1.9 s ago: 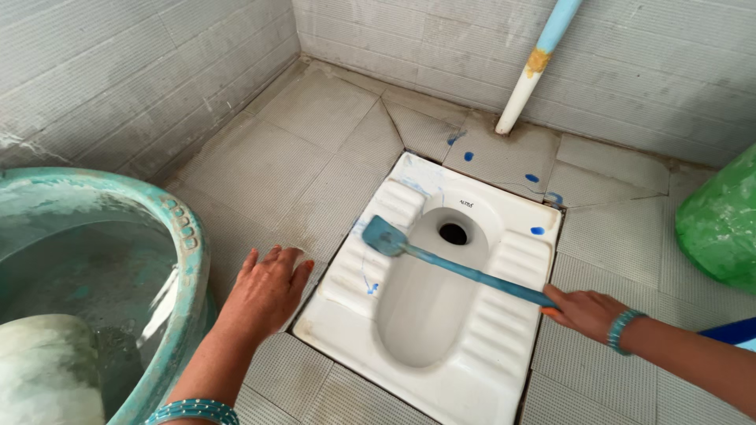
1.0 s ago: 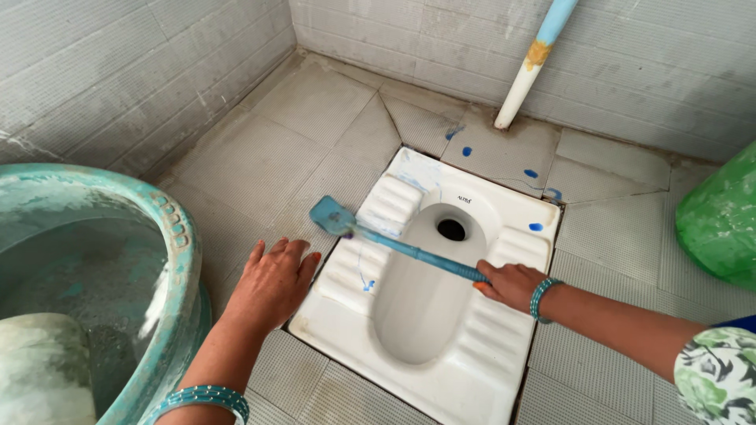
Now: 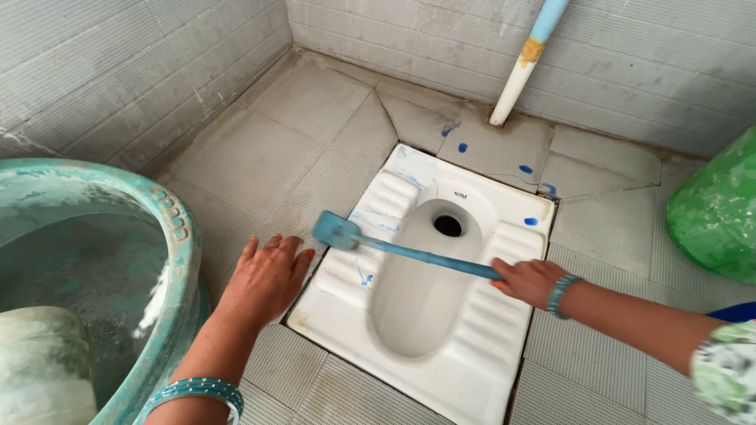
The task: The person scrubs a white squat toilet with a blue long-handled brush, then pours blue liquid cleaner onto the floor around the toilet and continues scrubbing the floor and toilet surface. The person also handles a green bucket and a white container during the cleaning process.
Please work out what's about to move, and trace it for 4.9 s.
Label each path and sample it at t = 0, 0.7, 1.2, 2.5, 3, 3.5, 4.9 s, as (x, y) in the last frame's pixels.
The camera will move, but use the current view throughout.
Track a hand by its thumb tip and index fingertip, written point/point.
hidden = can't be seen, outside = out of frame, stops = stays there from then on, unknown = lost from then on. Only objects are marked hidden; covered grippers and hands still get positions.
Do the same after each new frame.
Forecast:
blue long-handled toilet brush: (418, 255) (404, 258) (395, 263) (435, 300) (404, 292) (385, 297) (427, 343)
left hand: (308, 252)/(297, 243) (312, 250)/(301, 245) (309, 252)/(300, 253) (310, 256)/(298, 246) (303, 265)/(291, 258) (291, 272)/(281, 265) (287, 278)/(277, 269)
right hand: (497, 285)/(509, 280) (478, 293)/(492, 290) (475, 301)/(485, 295) (522, 339)/(534, 335) (484, 332)/(498, 327) (472, 328)/(485, 322) (516, 370)/(519, 358)

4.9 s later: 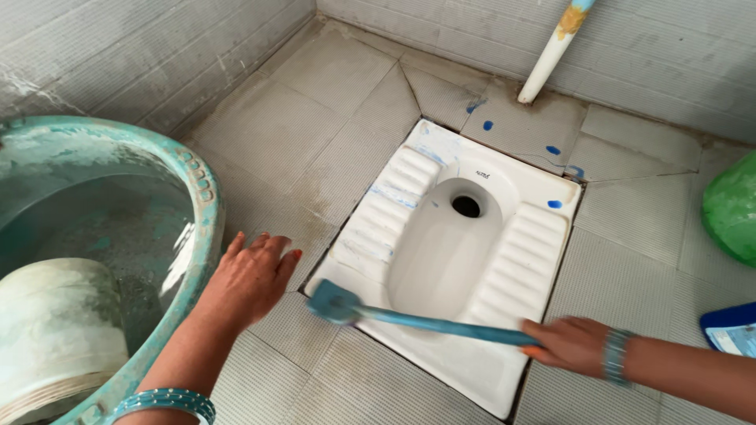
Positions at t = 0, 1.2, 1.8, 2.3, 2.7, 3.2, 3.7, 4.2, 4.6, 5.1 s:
blue long-handled toilet brush: (432, 323) (407, 288) (434, 234) (444, 199) (441, 253) (457, 275) (456, 278) (472, 274) (442, 290) (460, 232)
left hand: (294, 254)/(284, 245) (290, 250)/(281, 243) (293, 253)/(282, 241) (288, 250)/(275, 236) (299, 237)/(280, 202) (318, 229)/(299, 195) stops
right hand: (522, 353)/(525, 341) (490, 319)/(493, 301) (496, 279)/(510, 283) (500, 240)/(509, 240) (516, 292)/(523, 289) (543, 318)/(554, 319) (543, 324)/(554, 321) (554, 321)/(565, 319) (528, 329)/(539, 327) (524, 280)/(538, 286)

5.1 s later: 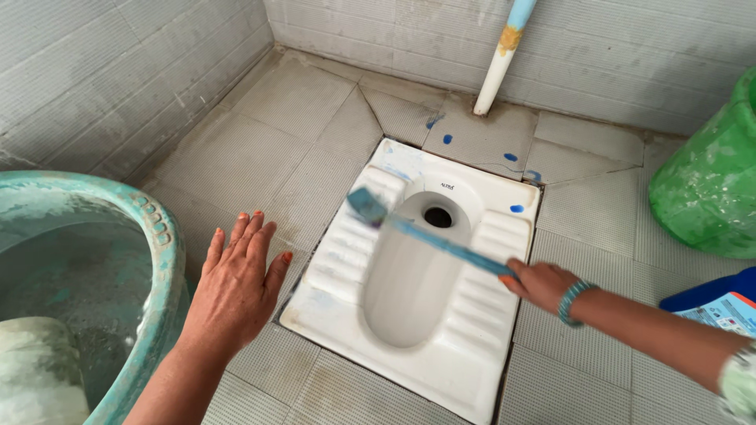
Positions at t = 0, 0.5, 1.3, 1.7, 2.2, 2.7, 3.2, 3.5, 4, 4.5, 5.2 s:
blue long-handled toilet brush: (435, 241) (430, 228) (425, 185) (452, 175) (471, 146) (465, 140) (484, 116) (504, 137) stops
left hand: (287, 254)/(266, 223) (285, 253)/(266, 223) (348, 156)/(328, 139) (365, 147)/(348, 138) (377, 145)/(354, 138) (436, 81)/(408, 79) (431, 77)/(415, 78) (426, 77)/(410, 76) (414, 88)/(399, 87) (412, 93)/(399, 95) (404, 92)/(390, 95)
right hand: (500, 281)/(514, 285) (483, 271)/(495, 275) (474, 221)/(485, 224) (489, 212)/(501, 217) (500, 185)/(498, 167) (495, 173)/(487, 159) (515, 161)/(504, 135) (555, 190)/(536, 161) (550, 192)/(532, 164) (548, 187)/(532, 154) (565, 185)/(538, 159)

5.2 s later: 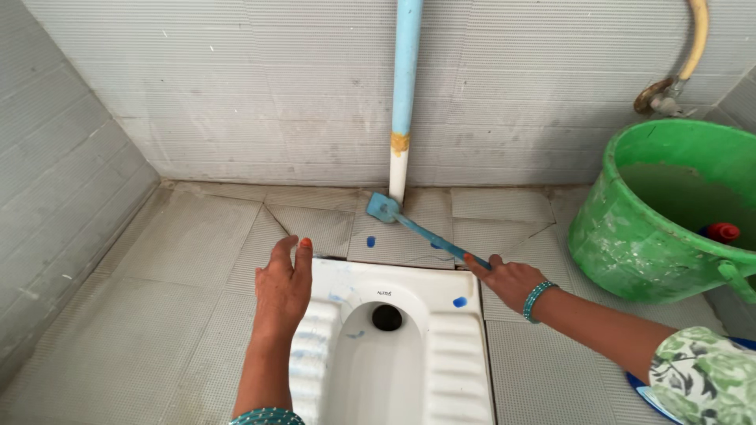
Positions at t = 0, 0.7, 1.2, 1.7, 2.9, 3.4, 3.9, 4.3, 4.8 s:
blue long-handled toilet brush: (428, 235) (413, 233) (408, 232) (417, 227) (420, 242) (399, 229) (359, 245) (320, 274) (340, 278)
left hand: (305, 242)/(293, 238) (302, 248)/(292, 244) (302, 248)/(294, 244) (297, 252)/(288, 247) (301, 250)/(294, 248) (292, 252)/(286, 251) (291, 254)/(285, 254) (285, 256)/(279, 255) (285, 252)/(280, 251)
right hand: (498, 276)/(465, 253) (472, 280)/(449, 254) (467, 273)/(442, 248) (466, 274)/(447, 249) (472, 296)/(453, 267) (432, 284)/(421, 255) (413, 287)/(393, 263) (375, 322)/(357, 297) (395, 328)/(376, 302)

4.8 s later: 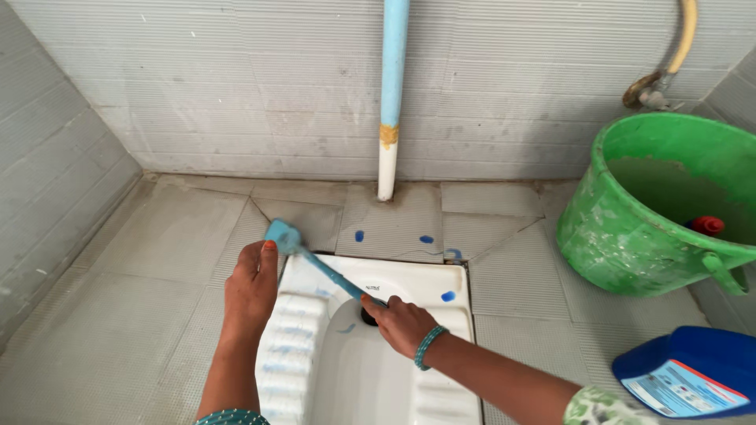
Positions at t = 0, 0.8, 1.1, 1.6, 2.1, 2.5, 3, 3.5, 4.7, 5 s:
blue long-handled toilet brush: (328, 270) (374, 267) (327, 285) (189, 342) (182, 373) (198, 358) (217, 346) (275, 309) (505, 247) (505, 237)
white plastic jar: hidden hidden hidden outside outside outside outside outside (411, 166) (430, 142)
left hand: (271, 244)/(266, 243) (275, 243)/(262, 238) (182, 320)/(157, 306) outside outside outside outside outside (410, 210)/(403, 146) (429, 182)/(436, 116)
right hand: (384, 320)/(365, 294) (427, 308)/(413, 285) (367, 312)/(365, 296) (221, 367)/(226, 354) (221, 395)/(226, 378) (245, 382)/(247, 366) (264, 370)/(264, 354) (325, 335)/(322, 315) (533, 280)/(514, 274) (530, 269)/(513, 262)

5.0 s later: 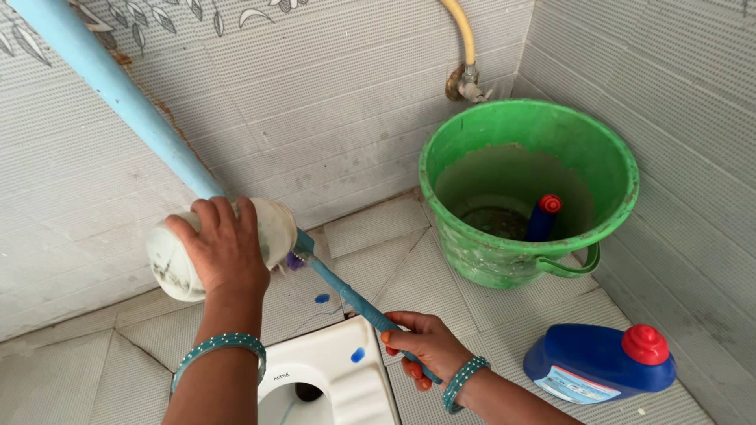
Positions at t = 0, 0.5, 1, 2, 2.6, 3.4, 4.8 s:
blue long-handled toilet brush: (358, 302) (345, 303) (291, 379) (171, 414) outside (292, 380) (309, 366)
white plastic jar: (220, 249) (165, 297) outside hidden hidden outside outside
left hand: (261, 270)/(239, 200) (214, 325)/(126, 266) outside unknown
right hand: (387, 335)/(377, 323) (382, 350)/(381, 321) (354, 408)/(335, 380) outside/(216, 402) outside/(190, 424) (335, 396)/(328, 372) (372, 416)/(352, 382)

